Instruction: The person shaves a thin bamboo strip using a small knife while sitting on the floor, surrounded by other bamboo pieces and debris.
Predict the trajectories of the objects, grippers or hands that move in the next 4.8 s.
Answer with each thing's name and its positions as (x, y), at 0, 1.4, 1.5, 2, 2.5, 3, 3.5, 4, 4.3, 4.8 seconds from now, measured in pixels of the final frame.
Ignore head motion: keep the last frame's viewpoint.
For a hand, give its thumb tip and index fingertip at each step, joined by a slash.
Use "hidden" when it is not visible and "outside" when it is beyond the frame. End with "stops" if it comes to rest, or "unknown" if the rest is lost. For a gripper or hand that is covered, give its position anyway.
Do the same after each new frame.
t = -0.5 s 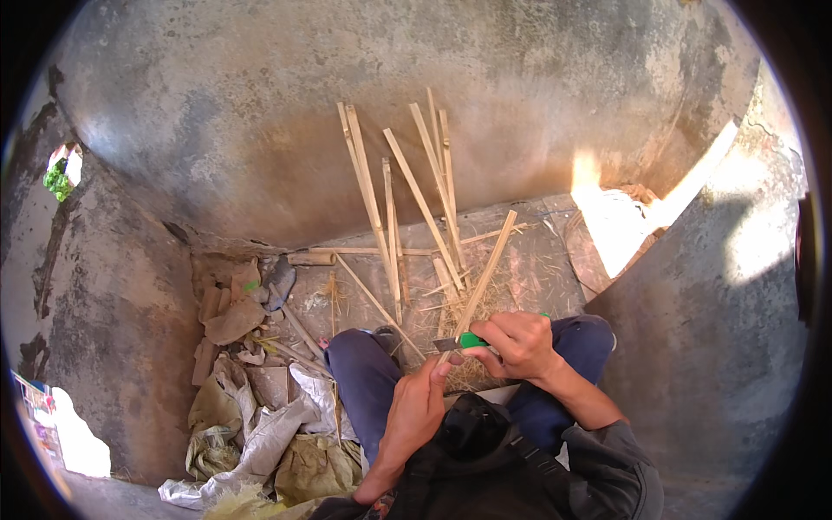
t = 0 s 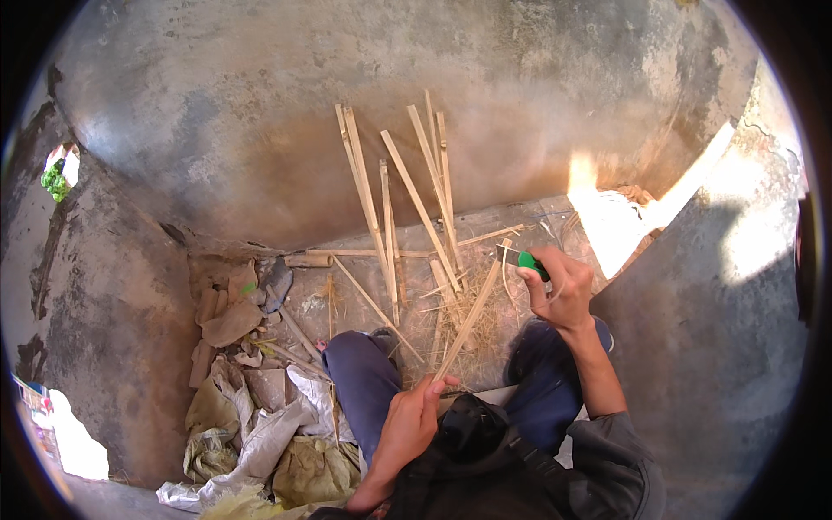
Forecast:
flat bamboo strip: (472, 316) (470, 285) (471, 285) (467, 311) (469, 293) (473, 290) (469, 306) (472, 290) (470, 300) (465, 303)
green-handled utility knife: (529, 261) (462, 346) (462, 345) (526, 256) (469, 332) (477, 321) (507, 290) (466, 339) (500, 294) (476, 332)
left hand: (436, 379)/(450, 379) (445, 358)/(452, 370) (444, 357)/(453, 371) (439, 377)/(448, 394) (442, 360)/(443, 373) (447, 361)/(441, 367) (438, 369)/(437, 378) (449, 356)/(439, 360) (447, 366)/(436, 375) (451, 363)/(437, 368)
right hand: (519, 265)/(529, 257) (455, 356)/(463, 340) (455, 355)/(466, 338) (523, 255)/(531, 247) (464, 341)/(475, 323) (470, 329)/(480, 313) (499, 296)/(507, 283) (458, 349)/(471, 332) (496, 298)/(505, 284) (471, 340)/(480, 324)

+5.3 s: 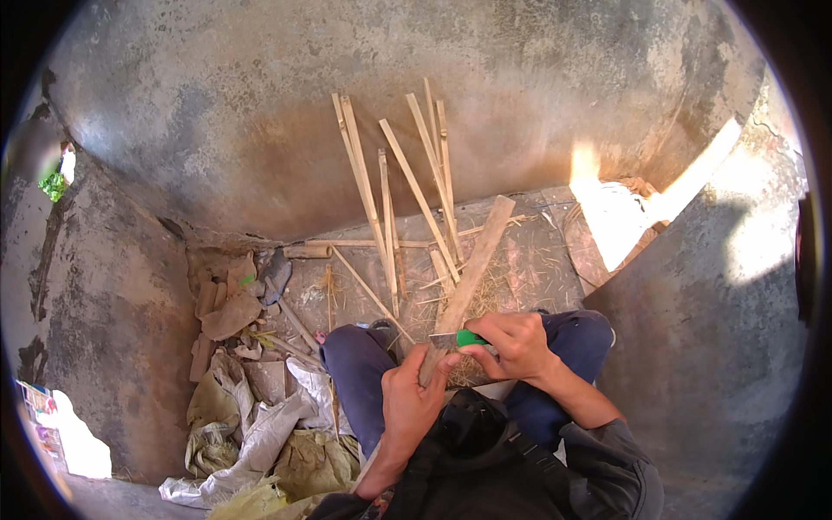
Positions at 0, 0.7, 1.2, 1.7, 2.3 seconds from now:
flat bamboo strip: (465, 289) (466, 330) (469, 293) (465, 301) (466, 300)
green-handled utility knife: (467, 338) (581, 210) (470, 337) (489, 306) (525, 269)
left hand: (452, 353)/(439, 357) (442, 379)/(436, 382) (442, 357)/(443, 363) (441, 360)/(437, 368) (430, 369)/(434, 383)
right hand: (460, 347)/(470, 330) (564, 223)/(566, 221) (462, 348)/(472, 331) (476, 318)/(488, 304) (518, 277)/(525, 266)

